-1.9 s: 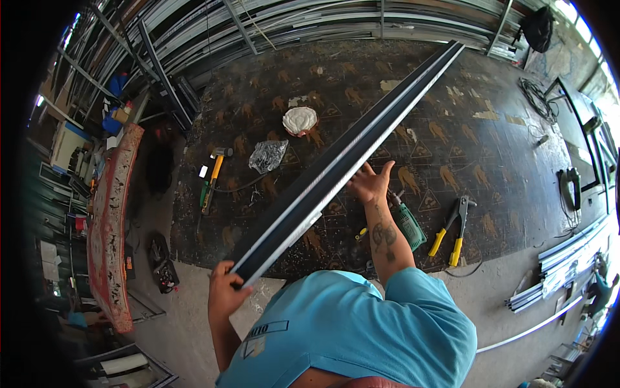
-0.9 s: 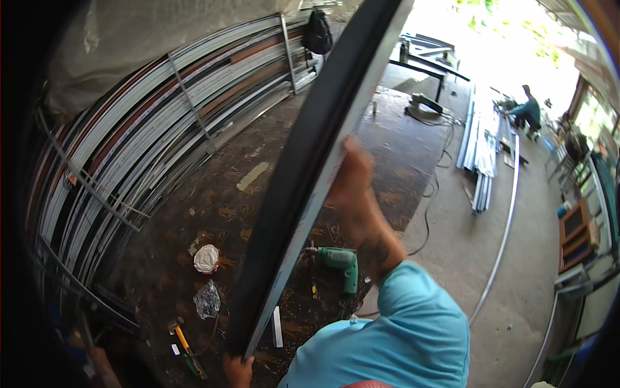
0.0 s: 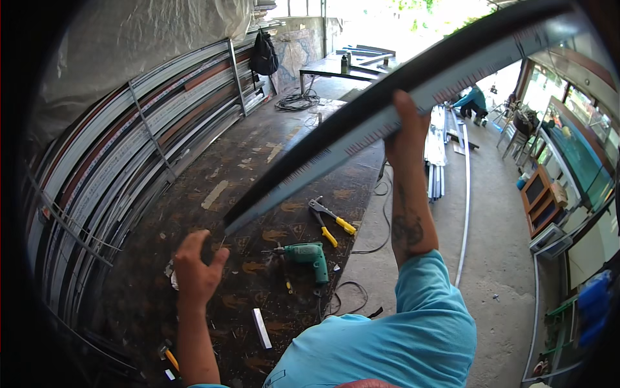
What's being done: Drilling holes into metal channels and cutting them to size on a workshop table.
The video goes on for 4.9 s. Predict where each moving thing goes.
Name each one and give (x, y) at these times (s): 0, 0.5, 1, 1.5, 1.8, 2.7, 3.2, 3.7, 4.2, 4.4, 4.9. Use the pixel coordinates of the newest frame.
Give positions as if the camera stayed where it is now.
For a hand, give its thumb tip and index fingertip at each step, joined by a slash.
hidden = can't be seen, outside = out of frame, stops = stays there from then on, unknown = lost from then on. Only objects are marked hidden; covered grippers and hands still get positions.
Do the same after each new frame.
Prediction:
long dark grey metal channel: (392, 89) (159, 86) (209, 183) (249, 184) (245, 215) (227, 242) (237, 268) (236, 280) (240, 288) (241, 289) (228, 285)
long dark grey metal channel: (399, 114) (153, 107) (217, 194) (261, 185) (255, 214) (233, 242) (246, 268) (246, 279) (260, 284) (261, 285) (250, 283)
right hand: (394, 94)/(404, 80) (172, 124)/(188, 85) (217, 192)/(217, 186) (248, 215)/(246, 214) (255, 229)/(244, 223) (263, 235)/(257, 224) (286, 269)/(282, 259) (251, 311)/(260, 304) (256, 270)/(257, 270) (257, 268)/(258, 269) (252, 276)/(253, 276)

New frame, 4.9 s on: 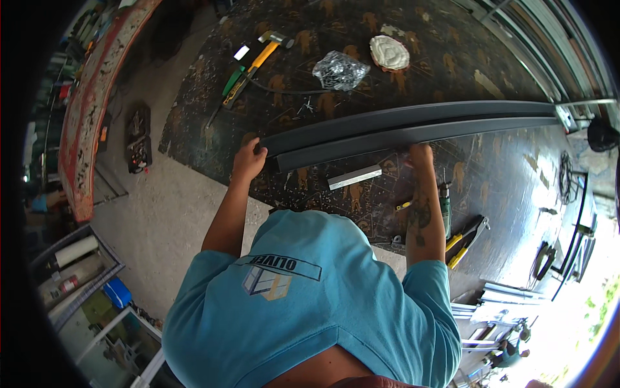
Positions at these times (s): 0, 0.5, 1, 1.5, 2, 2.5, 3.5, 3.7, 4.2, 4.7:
long dark grey metal channel: (397, 117) (392, 114) (386, 126) (362, 124) (352, 121) (351, 124) (381, 123) (355, 125) (343, 123) (344, 122)
long dark grey metal channel: (400, 139) (398, 137) (391, 146) (367, 140) (357, 136) (357, 138) (386, 139) (359, 139) (349, 140) (350, 138)
green electric drill: (445, 211) (442, 209) (436, 215) (296, 193) (274, 186) (246, 187) (261, 194) (255, 190) (249, 190) (296, 173)
left hand: (264, 148)/(254, 139) (275, 171)/(268, 150) (285, 184)/(277, 151) (292, 188)/(283, 149) (294, 181)/(285, 149) (292, 191)/(284, 153) (291, 181)/(284, 148) (292, 188)/(285, 150) stops
right hand: (410, 144)/(409, 141) (440, 217)/(453, 228) (447, 230)/(441, 216) (320, 229)/(346, 189) (297, 224)/(319, 183) (278, 217)/(279, 178) (276, 220)/(271, 185) (286, 224)/(275, 185) (294, 220)/(273, 183) (323, 211)/(335, 176)

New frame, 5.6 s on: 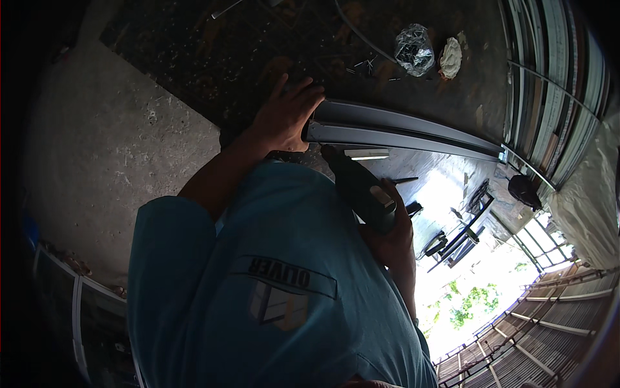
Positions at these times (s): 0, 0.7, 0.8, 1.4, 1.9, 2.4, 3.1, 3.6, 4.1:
green electric drill: (362, 190) (344, 194) (345, 195) (339, 197) (331, 198) (374, 178) (376, 166) (368, 163) (361, 162)
right hand: (363, 223)/(386, 179) (349, 212)/(362, 184) (352, 221)/(361, 182) (360, 233)/(352, 187) (355, 224)/(339, 183) (369, 217)/(383, 171) (375, 205)/(399, 156) (380, 197)/(390, 143) (378, 194)/(378, 144)

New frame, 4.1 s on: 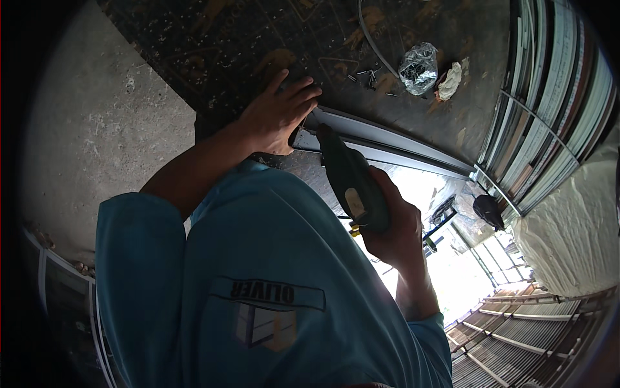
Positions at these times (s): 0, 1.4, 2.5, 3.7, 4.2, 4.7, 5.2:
long dark grey metal channel: (397, 139) (404, 148) (401, 145) (403, 141) (408, 157) (409, 151) (421, 145)
long dark grey metal channel: (392, 157) (396, 165) (395, 164) (397, 158) (393, 175) (396, 169) (417, 167)
green electric drill: (352, 180) (329, 185) (359, 191) (349, 189) (339, 200) (333, 185) (332, 192)
right hand: (363, 214)/(373, 166) (346, 211)/(343, 168) (351, 225)/(380, 178) (350, 217)/(368, 173) (320, 126)/(322, 69) (329, 135)/(327, 80) (347, 231)/(345, 180)

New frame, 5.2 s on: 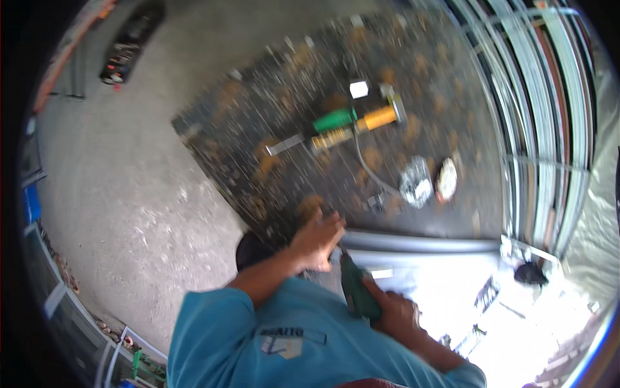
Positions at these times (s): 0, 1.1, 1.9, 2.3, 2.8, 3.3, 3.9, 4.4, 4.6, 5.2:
long dark grey metal channel: (426, 243) (424, 248) (424, 250) (424, 249) (429, 254) (399, 251) (401, 284) (403, 267) (394, 267) (418, 254)
long dark grey metal channel: (426, 261) (419, 261) (420, 268) (421, 268) (426, 267) (397, 262) (398, 287) (395, 266) (384, 269) (410, 263)
green electric drill: (357, 288) (386, 288) (401, 311) (399, 318) stops
flat file with yellow-black handle: (408, 292) (408, 292) (408, 292) (409, 292) (393, 264) (391, 261) (294, 336) (280, 288) (281, 290) (285, 282)
left hand: (329, 263)/(341, 228) (325, 258)/(341, 222) (314, 257)/(330, 223) (311, 254)/(329, 222) (280, 253)/(288, 215) (271, 275)/(281, 245) (314, 293)/(323, 275) (362, 281)/(377, 266) (353, 286)/(366, 269) (351, 276)/(361, 263)
right hand: (373, 317)/(367, 279) (382, 311)/(385, 290) (392, 315)/(392, 310) (395, 286)/(402, 288) (379, 253)/(380, 256) (373, 256)/(374, 254) (290, 332)/(284, 320) (268, 292)/(255, 283) (273, 293)/(259, 286) (277, 281)/(268, 275)

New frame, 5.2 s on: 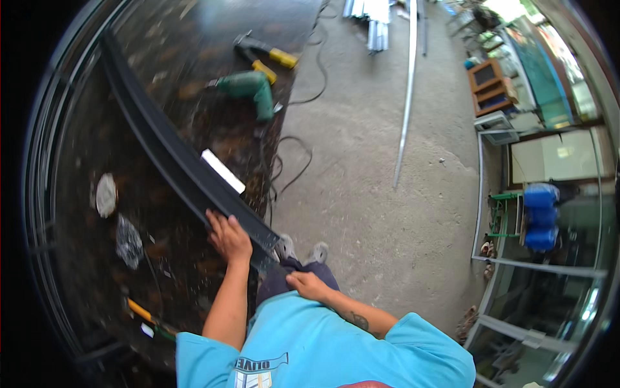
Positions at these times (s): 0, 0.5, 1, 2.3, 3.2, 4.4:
long dark grey metal channel: (165, 167) (167, 144) (167, 148) (168, 159) (175, 157) (195, 176)
long dark grey metal channel: (182, 155) (190, 139) stops
flat file with yellow-black handle: (289, 266) (282, 259) (283, 265) (286, 279) (288, 268) (290, 273)
right hand: (291, 276)/(294, 280) (289, 270)/(292, 277) (289, 277)/(292, 282) (295, 291)/(296, 294) (294, 281)/(296, 285) (290, 286)/(295, 291)

